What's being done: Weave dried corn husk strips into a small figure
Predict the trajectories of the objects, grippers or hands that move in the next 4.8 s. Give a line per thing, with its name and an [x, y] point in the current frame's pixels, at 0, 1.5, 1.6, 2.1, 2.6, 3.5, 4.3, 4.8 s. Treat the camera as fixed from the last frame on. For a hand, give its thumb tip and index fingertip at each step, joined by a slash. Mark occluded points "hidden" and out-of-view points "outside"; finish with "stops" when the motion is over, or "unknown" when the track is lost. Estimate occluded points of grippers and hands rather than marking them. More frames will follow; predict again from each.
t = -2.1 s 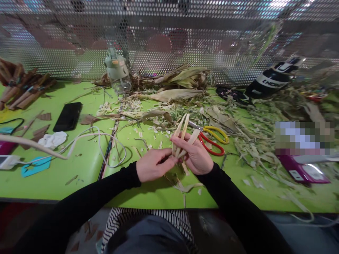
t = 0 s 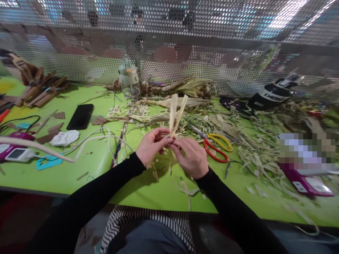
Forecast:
woven corn husk strips: [172, 138] [181, 145] [179, 146] [177, 143] [180, 147] [175, 146] [178, 147] [171, 139]
left hand: [175, 137]/[169, 133] [182, 148]/[176, 152] [182, 148]/[175, 151] [178, 143]/[175, 147] [181, 148]/[176, 143] [181, 151]/[175, 148] [181, 147]/[180, 152] [173, 139]/[175, 139]
right hand: [172, 145]/[171, 146] [182, 143]/[178, 140] [181, 145]/[177, 141] [178, 145]/[179, 141] [179, 154]/[186, 162] [181, 151]/[177, 156] [180, 143]/[175, 145] [177, 145]/[179, 147]

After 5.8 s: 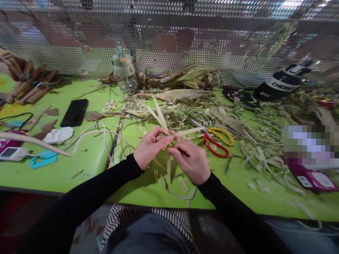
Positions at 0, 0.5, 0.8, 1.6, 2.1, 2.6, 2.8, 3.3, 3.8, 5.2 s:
woven corn husk strips: [171, 137] [177, 144] [178, 147] [175, 143] [178, 143] [176, 144] [177, 145] [176, 142] [179, 143] [179, 143]
left hand: [173, 136]/[173, 135] [177, 141]/[183, 146] [178, 146]/[184, 152] [179, 148]/[179, 149] [179, 147]/[180, 146] [174, 147]/[173, 147] [174, 148]/[175, 148] [175, 144]/[176, 144] [178, 147]/[176, 145] [176, 148]/[179, 144]
right hand: [169, 147]/[173, 155] [179, 135]/[175, 141] [180, 136]/[176, 142] [184, 138]/[184, 136] [182, 144]/[183, 139] [175, 151]/[179, 163] [176, 153]/[181, 165] [177, 150]/[179, 158] [184, 145]/[184, 136] [183, 145]/[182, 142]

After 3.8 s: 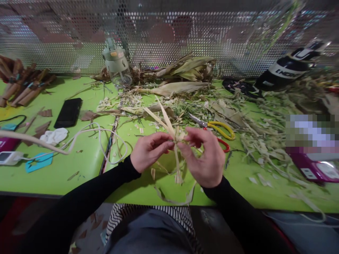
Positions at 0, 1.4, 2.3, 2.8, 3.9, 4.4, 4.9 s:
left hand: [174, 144]/[173, 142] [171, 145]/[175, 141] [174, 143]/[174, 142] [175, 146]/[172, 140] [179, 149]/[173, 147] [174, 147]/[168, 145] [167, 143]/[173, 135]
right hand: [180, 142]/[179, 132] [180, 142]/[178, 138] [183, 145]/[179, 143] [173, 150]/[177, 148] [181, 139]/[177, 140] [179, 145]/[178, 145] [183, 134]/[184, 138]

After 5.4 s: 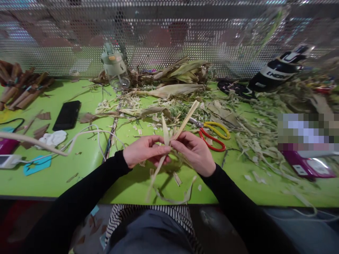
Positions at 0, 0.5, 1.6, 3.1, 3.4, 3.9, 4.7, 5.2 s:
woven corn husk strips: [169, 145] [162, 136] [166, 133] [165, 136] [163, 132] [173, 148] [175, 152] [176, 154]
left hand: [174, 148]/[169, 147] [165, 135]/[164, 134] [162, 134]/[167, 134] [164, 139]/[163, 138] [163, 136]/[162, 136] [173, 153]/[174, 152] [179, 158]/[175, 155] [181, 163]/[176, 159]
right hand: [172, 142]/[173, 143] [163, 154]/[154, 152] [172, 137]/[173, 144] [166, 152]/[173, 163] [171, 141]/[173, 156] [172, 139]/[171, 141] [176, 135]/[177, 137] [175, 135]/[178, 138]

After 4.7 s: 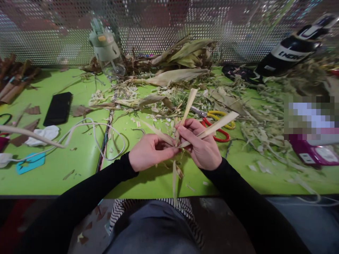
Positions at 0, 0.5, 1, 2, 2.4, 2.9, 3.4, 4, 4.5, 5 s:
woven corn husk strips: [177, 145] [178, 147] [170, 133] [174, 132] [176, 135] [175, 135] [176, 137] [176, 135] [174, 133] [174, 133]
left hand: [182, 152]/[178, 148] [185, 157]/[179, 152] [168, 130]/[166, 133] [171, 136]/[174, 136] [173, 134]/[174, 134] [174, 135]/[174, 136] [175, 141]/[173, 134] [178, 138]/[177, 148] [176, 139]/[171, 136] [172, 132]/[171, 136]
right hand: [179, 126]/[180, 129] [178, 126]/[181, 129] [175, 131]/[177, 134] [181, 125]/[179, 132] [178, 126]/[178, 139] [179, 132]/[179, 132] [182, 133]/[186, 121] [181, 131]/[188, 126] [176, 139]/[179, 137] [176, 138]/[181, 133]

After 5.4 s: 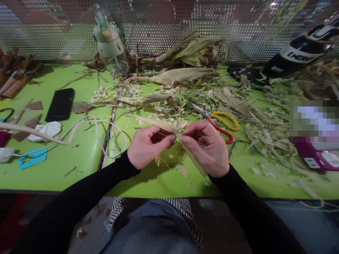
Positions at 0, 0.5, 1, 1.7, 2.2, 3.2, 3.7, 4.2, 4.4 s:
woven corn husk strips: [177, 133] [179, 141] [178, 140] [177, 136] [180, 135] [177, 136] [178, 131] [181, 137] [182, 138]
left hand: [178, 138]/[174, 137] [177, 143]/[175, 143] [176, 142]/[175, 143] [174, 140]/[173, 137] [177, 140]/[180, 139] [176, 138]/[174, 135] [177, 134]/[175, 134] [181, 140]/[181, 141] [181, 143]/[178, 138]
right hand: [180, 138]/[185, 133] [177, 152]/[171, 154] [174, 156]/[169, 160] [178, 145]/[178, 150] [190, 132]/[182, 132] [183, 142]/[182, 141] [189, 135]/[185, 131] [186, 134]/[182, 132] [186, 136]/[185, 135]

